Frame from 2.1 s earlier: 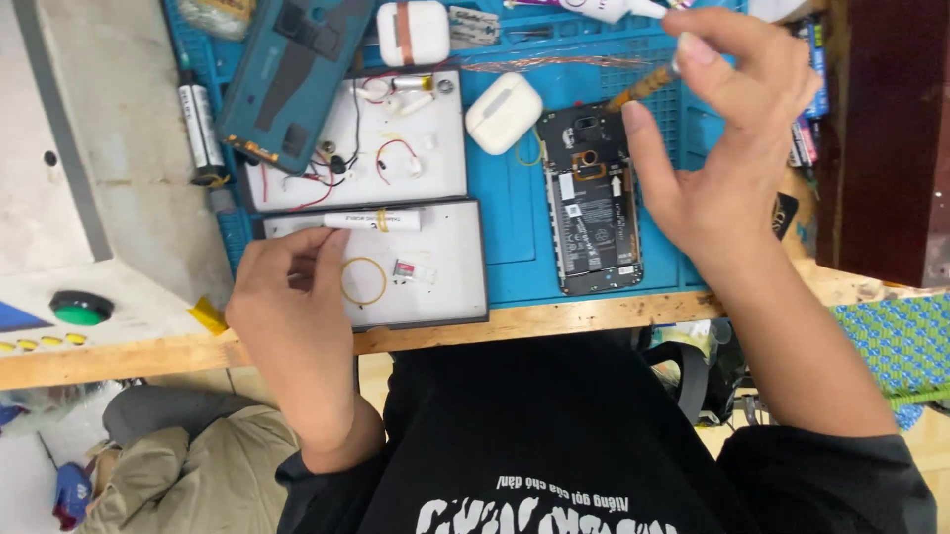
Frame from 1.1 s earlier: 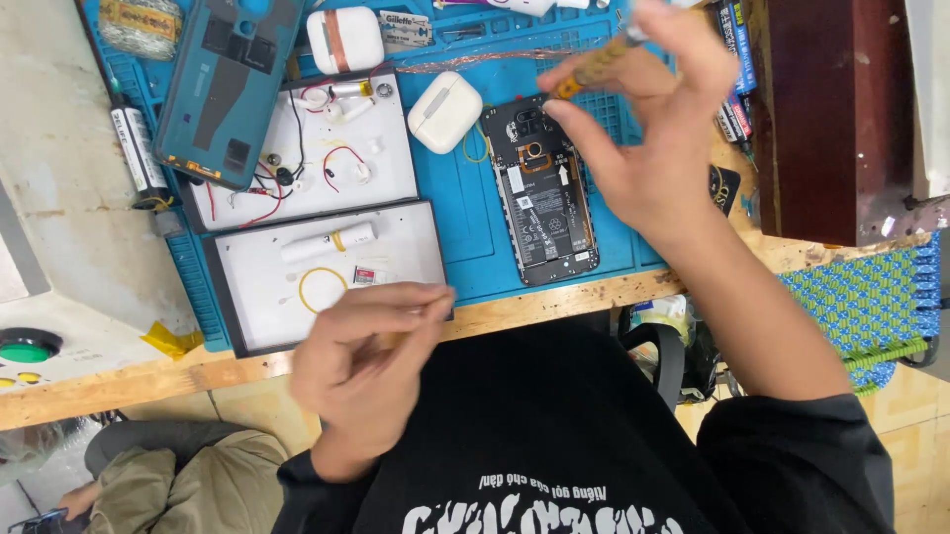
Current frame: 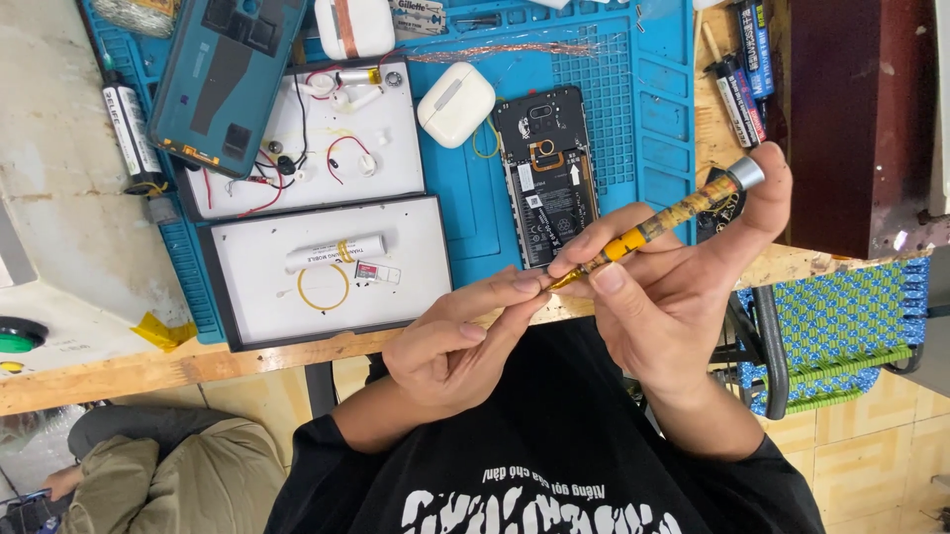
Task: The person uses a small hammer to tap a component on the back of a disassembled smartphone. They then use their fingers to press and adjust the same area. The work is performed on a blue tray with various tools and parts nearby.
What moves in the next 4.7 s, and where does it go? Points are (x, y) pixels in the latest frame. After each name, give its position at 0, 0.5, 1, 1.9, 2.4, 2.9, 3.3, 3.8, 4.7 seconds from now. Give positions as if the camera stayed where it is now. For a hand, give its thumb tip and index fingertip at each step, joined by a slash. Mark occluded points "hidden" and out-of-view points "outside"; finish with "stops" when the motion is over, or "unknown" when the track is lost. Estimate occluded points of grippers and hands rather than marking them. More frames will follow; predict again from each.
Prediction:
yellow precision screwdriver: (661, 224) (640, 223) (542, 70) (536, 91) (518, 76) (510, 86) (685, 150) (658, 244) (677, 251)
left hand: (546, 324)/(485, 330) (540, 288)/(490, 274) (552, 319)/(557, 317) (261, 236)/(250, 231) (239, 232)/(235, 235) (459, 301)/(446, 302) (503, 314)/(424, 330) (553, 329)/(508, 333) (557, 336)/(526, 323)
right hand: (602, 264)/(764, 162) (563, 220)/(719, 191) (510, 103)/(565, 28) (525, 99)/(558, 53) (507, 90)/(529, 37) (497, 107)/(522, 41) (616, 170)/(778, 103) (635, 274)/(734, 183) (641, 274)/(769, 206)

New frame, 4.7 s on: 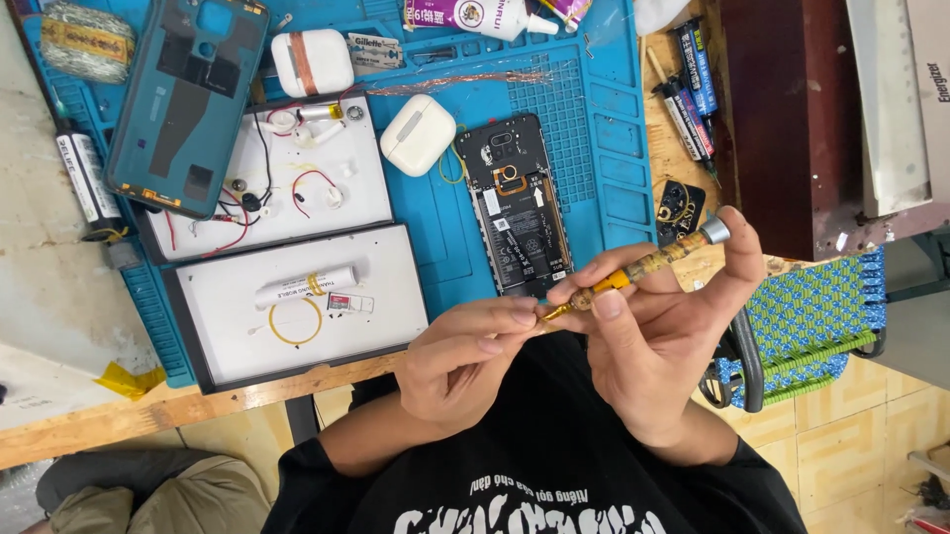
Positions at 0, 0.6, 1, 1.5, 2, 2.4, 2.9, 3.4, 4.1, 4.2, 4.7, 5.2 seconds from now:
yellow precision screwdriver: (638, 268) (554, 68) (518, 82) (499, 91) (513, 90) (503, 92) (496, 95) (667, 190) (649, 256) (657, 263) (663, 262) (597, 55)
left hand: (532, 357)/(500, 348) (566, 323)/(580, 311) (564, 321)/(575, 326) (570, 354)/(587, 354) (186, 313)/(176, 297) (187, 286)/(172, 277) (186, 301)/(178, 307) (489, 346)/(439, 349) (537, 340)/(501, 333) (540, 344)/(512, 335) (548, 330)/(519, 316) (605, 335)/(589, 331)
right hand: (606, 293)/(718, 222) (518, 92)/(599, 29) (493, 104)/(542, 47) (487, 120)/(514, 47) (506, 111)/(538, 70) (493, 103)/(518, 60) (482, 100)/(504, 58) (580, 221)/(746, 132) (595, 292)/(730, 212) (597, 293)/(741, 221) (588, 279)/(746, 225) (552, 90)/(650, 7)

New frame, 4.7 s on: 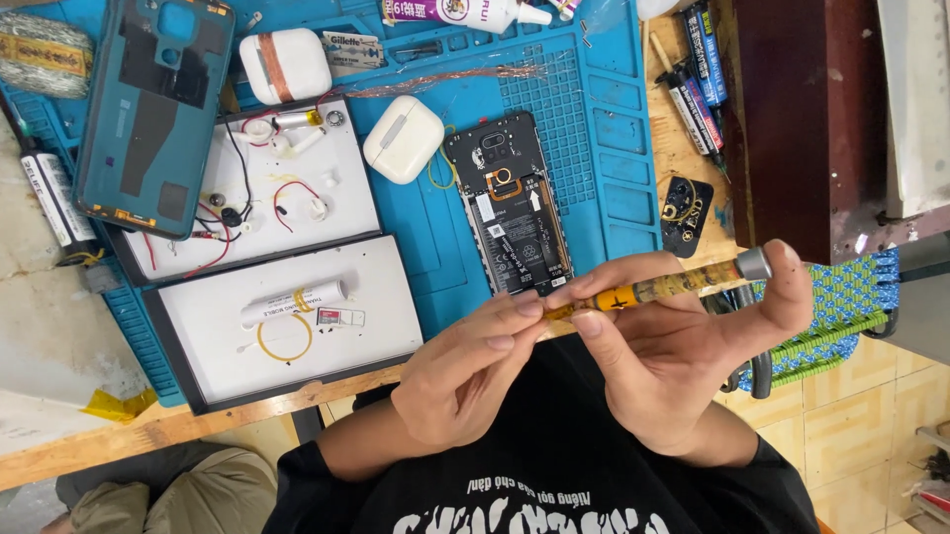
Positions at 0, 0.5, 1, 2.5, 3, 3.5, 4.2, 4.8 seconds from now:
yellow precision screwdriver: (661, 288) (587, 60) (572, 68) (573, 93) (578, 70) (547, 91) (301, 311) (447, 286)
white paper roll with rubber band: (292, 301) (292, 301) (292, 301) (292, 301) (233, 316) (219, 304) stops
left hand: (542, 348)/(510, 341) (601, 356)/(585, 352) (573, 347)/(586, 350) (264, 300)/(245, 294) (207, 334)/(203, 328) (264, 369)/(261, 375) (258, 383)/(248, 386) (377, 407)/(320, 400)
right hand: (583, 299)/(752, 256) (539, 95)/(643, 9) (532, 99)/(619, 26) (572, 121)/(589, 94) (580, 116)/(626, 188) (546, 115)/(542, 85) (315, 335)/(284, 283) (409, 347)/(517, 191)

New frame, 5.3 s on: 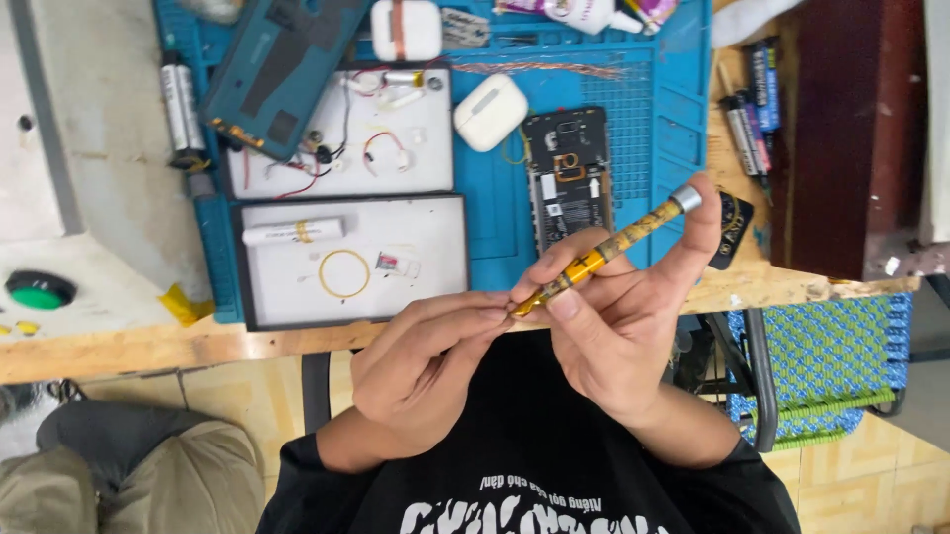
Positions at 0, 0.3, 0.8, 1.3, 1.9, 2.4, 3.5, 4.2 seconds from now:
yellow precision screwdriver: (609, 249) (684, 290) (703, 262) (725, 267) (693, 68) (677, 68) hidden (367, 271)
left hand: (498, 323)/(495, 314) (545, 317)/(546, 304) (580, 300)/(577, 285) (594, 294)/(583, 262) (641, 298)/(636, 306) (643, 295)/(633, 305) (363, 298)/(351, 299) (283, 301)/(281, 302)
right hand: (560, 293)/(699, 190) (600, 303)/(793, 261) (636, 284)/(811, 218) (634, 284)/(850, 231) (643, 96)/(745, 37) (637, 105)/(730, 29) unknown

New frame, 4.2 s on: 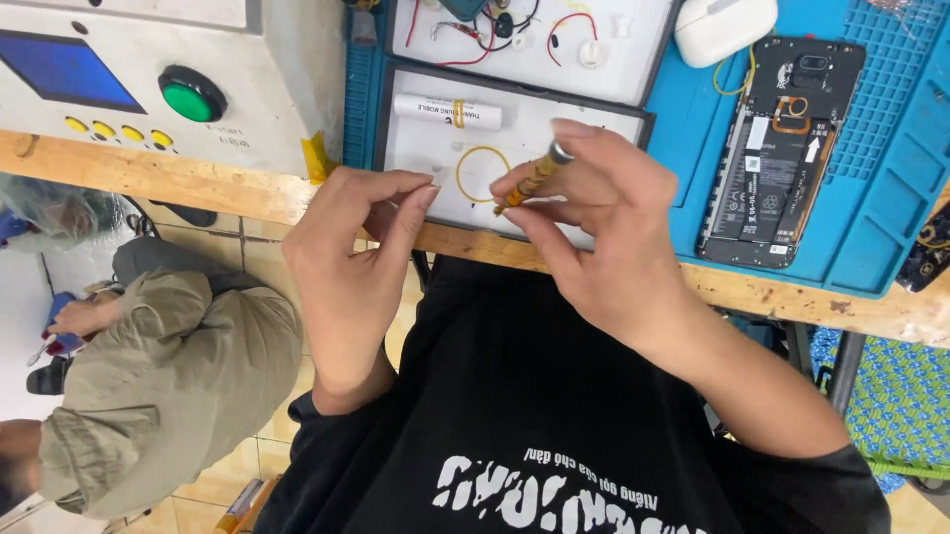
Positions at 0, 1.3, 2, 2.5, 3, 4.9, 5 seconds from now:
yellow precision screwdriver: (534, 179) (913, 350) outside outside outside hidden (905, 47)
left hand: (426, 188)/(425, 189) (695, 313)/(703, 300) (780, 227)/(777, 174) (811, 227)/(813, 196) (802, 217)/(822, 204) (503, 179)/(493, 171) (519, 189)/(510, 181)
right hand: (520, 215)/(559, 134) (760, 297)/outside (887, 228)/outside (891, 227)/outside (863, 249)/outside unknown

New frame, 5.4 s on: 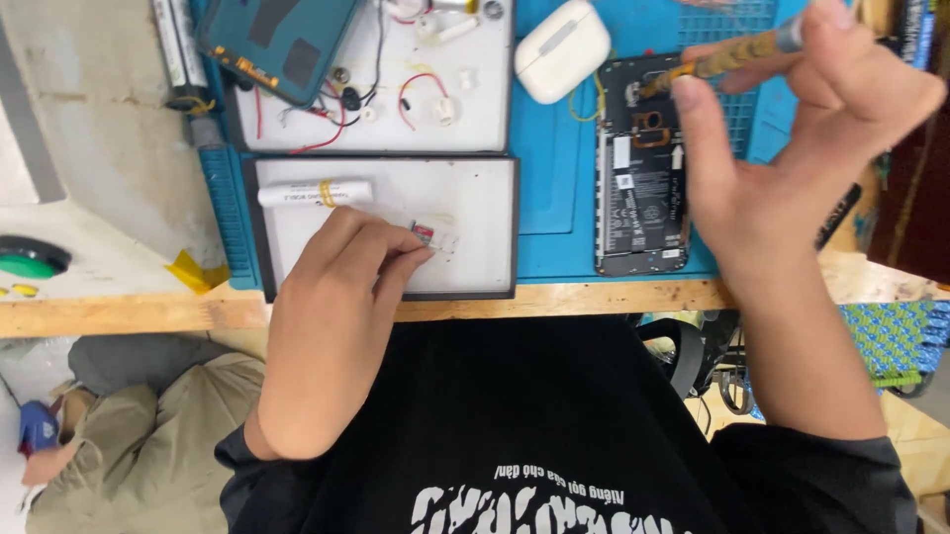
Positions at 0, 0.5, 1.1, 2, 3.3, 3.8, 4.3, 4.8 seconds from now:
yellow precision screwdriver: (724, 59) (905, 156) (765, 253) (907, 247) (851, 87) (750, 143) (739, 96) (743, 99)
left hand: (420, 253)/(413, 249) (473, 289)/(456, 294) (624, 318)/(589, 297) (650, 233)/(647, 200) (640, 161)/(649, 147) (661, 159)/(664, 146) (651, 137)/(663, 145) (658, 150)/(661, 146)
right hand: (698, 78)/(823, 27) (716, 190)/outside (708, 278)/(874, 215) (719, 252)/outside (740, 109)/outside (688, 138)/(700, 112) (686, 141)/(815, 87) (706, 128)/(783, 84)

